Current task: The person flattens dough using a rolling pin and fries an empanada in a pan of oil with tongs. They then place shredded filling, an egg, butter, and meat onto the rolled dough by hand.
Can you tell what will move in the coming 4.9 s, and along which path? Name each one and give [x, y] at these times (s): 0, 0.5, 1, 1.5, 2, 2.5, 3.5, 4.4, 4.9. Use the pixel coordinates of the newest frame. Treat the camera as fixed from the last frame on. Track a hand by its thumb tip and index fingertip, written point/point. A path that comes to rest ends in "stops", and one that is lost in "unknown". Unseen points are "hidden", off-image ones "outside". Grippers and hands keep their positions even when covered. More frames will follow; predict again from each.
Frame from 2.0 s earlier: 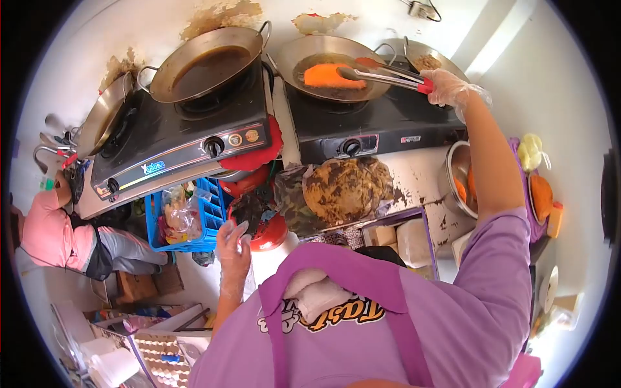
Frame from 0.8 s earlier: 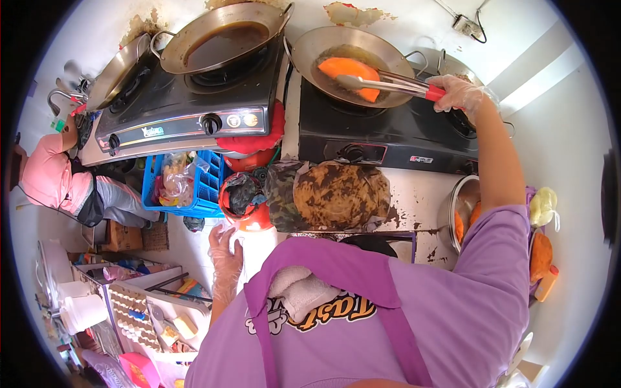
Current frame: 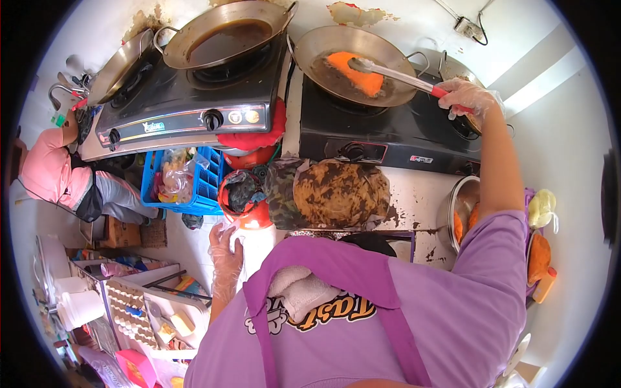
metal tongs with red handles: [409, 80] [408, 80] [395, 78] [404, 84] [405, 73] [408, 73] [377, 93] [379, 83] [390, 76]
orange empanada: [355, 73] [356, 76] [353, 73] [349, 76] [349, 73] [349, 72] [349, 69] [345, 64] [351, 58]
right hand: [443, 103]/[439, 90] [436, 92]/[437, 98] [425, 96]/[429, 95] [428, 93]/[430, 104] [428, 79]/[433, 87] [435, 84]/[439, 89] [403, 118]/[409, 119] [412, 110]/[418, 109] [416, 107]/[425, 115]

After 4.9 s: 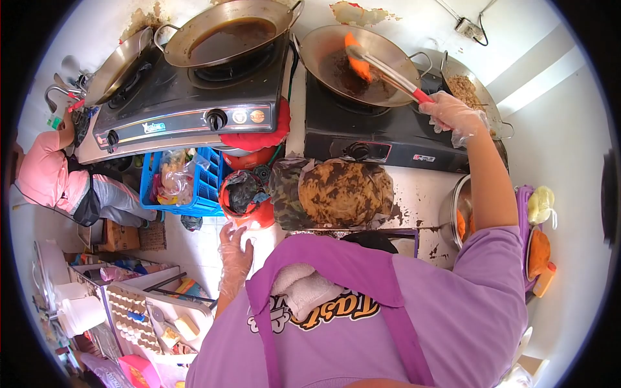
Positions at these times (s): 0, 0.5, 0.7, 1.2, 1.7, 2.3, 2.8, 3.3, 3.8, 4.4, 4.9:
metal tongs with red handles: [396, 77] [409, 83] [407, 81] [412, 81] [419, 85] [431, 84] [416, 57] [429, 67] [402, 89] [399, 82] [395, 74]
orange empanada: [357, 58] [361, 58] [361, 58] [363, 60] [363, 58] [357, 69] [357, 69] [357, 69] [357, 69] [363, 66] [364, 71]
right hand: [422, 108]/[430, 115] [429, 98]/[433, 107] [432, 97]/[435, 107] [437, 97]/[442, 106] [443, 98]/[444, 111] [458, 98]/[458, 107] [442, 72]/[443, 69] [456, 78]/[458, 81] [437, 116]/[440, 83] [427, 106]/[432, 83] [427, 101]/[432, 106]

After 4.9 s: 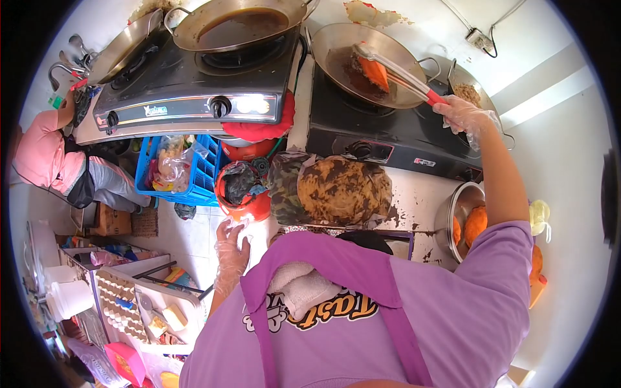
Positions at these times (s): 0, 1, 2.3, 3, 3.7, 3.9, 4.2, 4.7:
metal tongs with red handles: [406, 77] [426, 79] [437, 105] [475, 329] outside hidden hidden hidden
orange empanada: [374, 71] [387, 68] [380, 75] [380, 75] hidden hidden hidden hidden
right hand: [434, 106]/[437, 112] [450, 93]/[452, 98] [454, 131]/[460, 140] [468, 364]/[471, 356] [359, 364]/[356, 356] [280, 377]/[266, 367] outside/[204, 381] [202, 380]/[189, 379]

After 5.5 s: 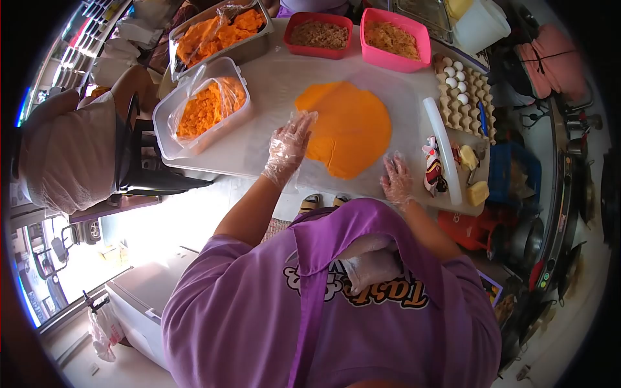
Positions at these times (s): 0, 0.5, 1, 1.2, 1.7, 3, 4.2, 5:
clear plastic sheet: [343, 130] [343, 130] [340, 129] [340, 129] [338, 129] [325, 144] [339, 134] [335, 127]
left hand: [306, 133]/[311, 115] [299, 121]/[269, 90] [295, 102]/[272, 86] [293, 90]/[282, 76] [286, 90]/[285, 90] [255, 125]/[257, 121] [297, 164]/[265, 144] [287, 181]/[271, 156]
right hand: [383, 178]/[386, 158] [383, 178]/[386, 158] [384, 178]/[386, 159] [384, 179]/[386, 159] [384, 179]/[387, 160] [384, 178]/[386, 159] [386, 101]/[384, 105] [394, 58]/[378, 59]

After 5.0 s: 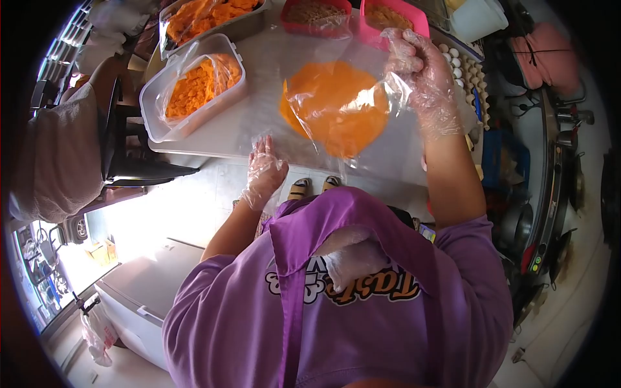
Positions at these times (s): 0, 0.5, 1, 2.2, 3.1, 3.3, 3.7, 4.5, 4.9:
clear plastic sheet: [335, 105] [349, 100] [345, 98] [318, 144] [349, 106] [354, 117] [340, 148] [341, 138] [241, 134]
left hand: [283, 161]/[266, 136] [282, 114]/[278, 102] [293, 100]/[290, 84] [289, 102]/[286, 88] [258, 92]/[252, 86] [272, 99]/[271, 101] [263, 138]/[258, 123] [249, 108]/[244, 84] [269, 116]/[266, 108]
right hand: [410, 34]/[395, 34] [424, 52]/[418, 53] [408, 94]/[404, 93] [353, 197]/[349, 190] [462, 129]/[455, 113] [459, 127]/[448, 120] [409, 191]/[405, 185] [458, 133]/[459, 127] [445, 156]/[454, 138]

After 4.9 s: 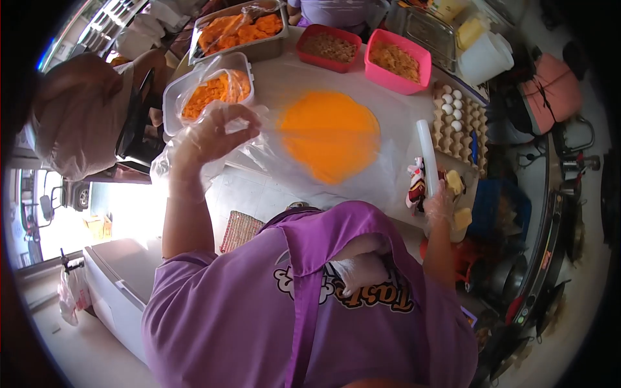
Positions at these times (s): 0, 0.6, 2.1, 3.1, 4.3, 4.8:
clear plastic sheet: [233, 141] [174, 95] [205, 101] stops
white rolling pin: [430, 167] [405, 132] [223, 94] stops
left hand: [252, 129]/[251, 121] [139, 75]/[144, 72] [264, 150]/[267, 133] stops
right hand: [432, 196]/[443, 178] [413, 183]/[426, 178] [392, 124]/[397, 116] [401, 65]/[403, 55] [398, 47]/[396, 30] [406, 64]/[404, 52]

